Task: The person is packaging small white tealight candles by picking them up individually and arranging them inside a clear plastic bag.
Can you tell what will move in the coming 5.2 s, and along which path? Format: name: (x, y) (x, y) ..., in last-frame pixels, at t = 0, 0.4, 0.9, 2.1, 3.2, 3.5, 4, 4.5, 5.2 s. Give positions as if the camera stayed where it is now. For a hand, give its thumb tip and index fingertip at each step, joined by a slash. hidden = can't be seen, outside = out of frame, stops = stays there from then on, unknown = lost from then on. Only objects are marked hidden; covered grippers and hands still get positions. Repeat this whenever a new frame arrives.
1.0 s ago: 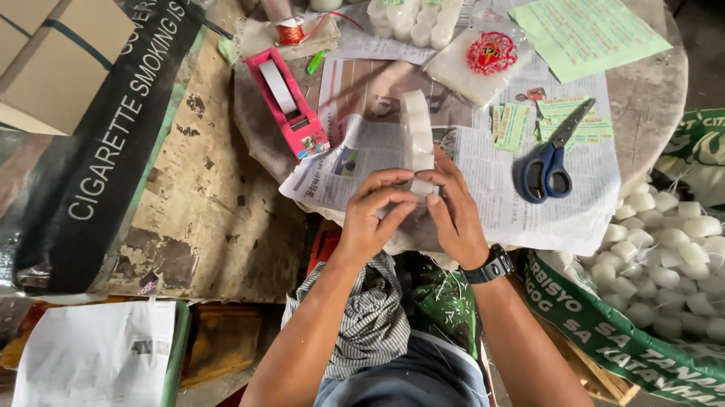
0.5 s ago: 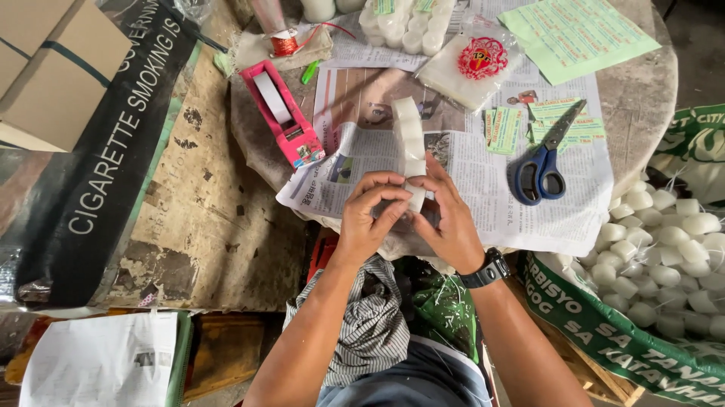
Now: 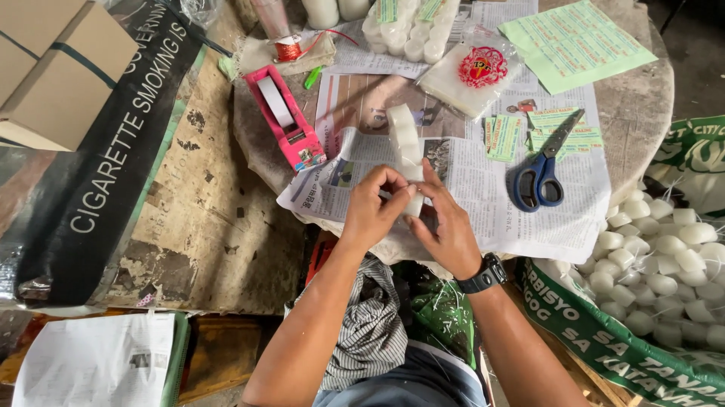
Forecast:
clear plastic pack of white tealight candles: (406, 156) (406, 156) (402, 157) (395, 155) (400, 158) (397, 151) (397, 146) (422, 141) (434, 138)
left hand: (412, 188)/(405, 189) (412, 186)/(404, 187) (394, 206)/(397, 192) (411, 218)/(405, 182) (379, 213)/(371, 197) (376, 212)/(370, 209) (292, 125)/(292, 136) (306, 161)/(302, 159) (411, 196)/(417, 191)
right hand: (407, 215)/(411, 186) (408, 219)/(420, 192) (416, 219)/(419, 177) (411, 219)/(415, 169) (412, 213)/(411, 198) (385, 212)/(371, 193) (385, 213)/(368, 191) (412, 186)/(422, 164) (428, 199)/(426, 167)

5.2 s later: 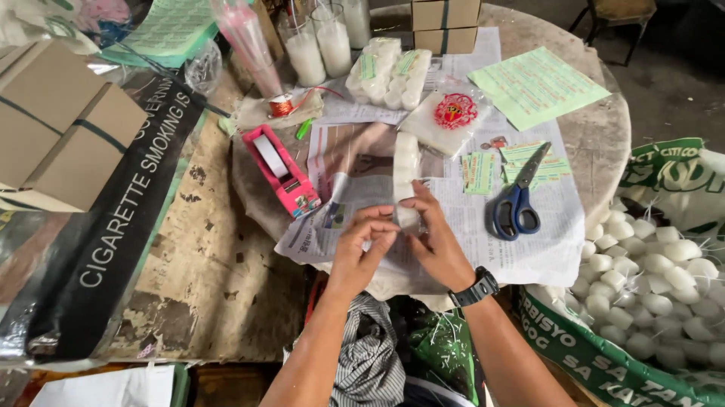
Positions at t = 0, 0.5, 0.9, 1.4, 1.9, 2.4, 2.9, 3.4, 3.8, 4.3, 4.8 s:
clear plastic pack of white tealight candles: (407, 179) (411, 175) (407, 175) (401, 179) (401, 177) (405, 180) (407, 181) (402, 183) (410, 196) (377, 225) (375, 179)
left hand: (390, 232)/(396, 227) (400, 222)/(409, 218) (408, 211)/(402, 211) (403, 208)/(395, 209) (394, 205)/(388, 201) (399, 202)/(391, 204) (386, 216)/(390, 195) (413, 244)/(386, 205) (366, 236)/(362, 219) (366, 240)/(351, 208) (389, 203)/(375, 170)
right hand: (408, 234)/(402, 205) (413, 228)/(405, 204) (413, 225)/(407, 206) (411, 225)/(409, 195) (404, 224)/(402, 209) (403, 226)/(407, 207) (403, 231)/(401, 202) (396, 236)/(409, 197) (432, 215)/(438, 196) (394, 288)/(399, 245) (397, 291)/(392, 260)

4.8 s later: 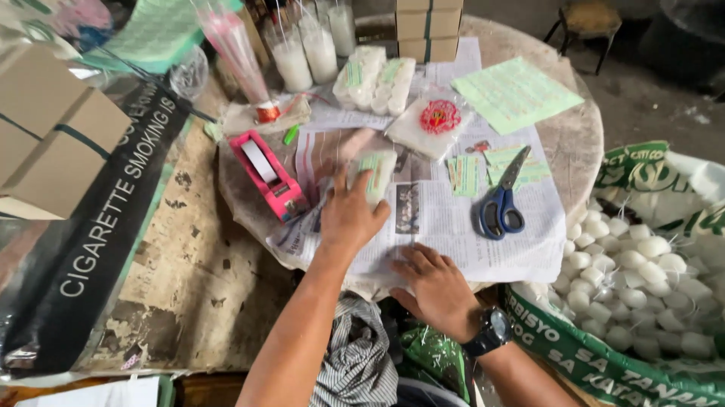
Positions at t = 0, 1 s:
clear plastic pack of white tealight candles: (369, 181) (375, 164)
left hand: (384, 204)/(369, 172) (407, 195)/(387, 157)
right hand: (393, 290)/(388, 261) (391, 105)/(380, 101)

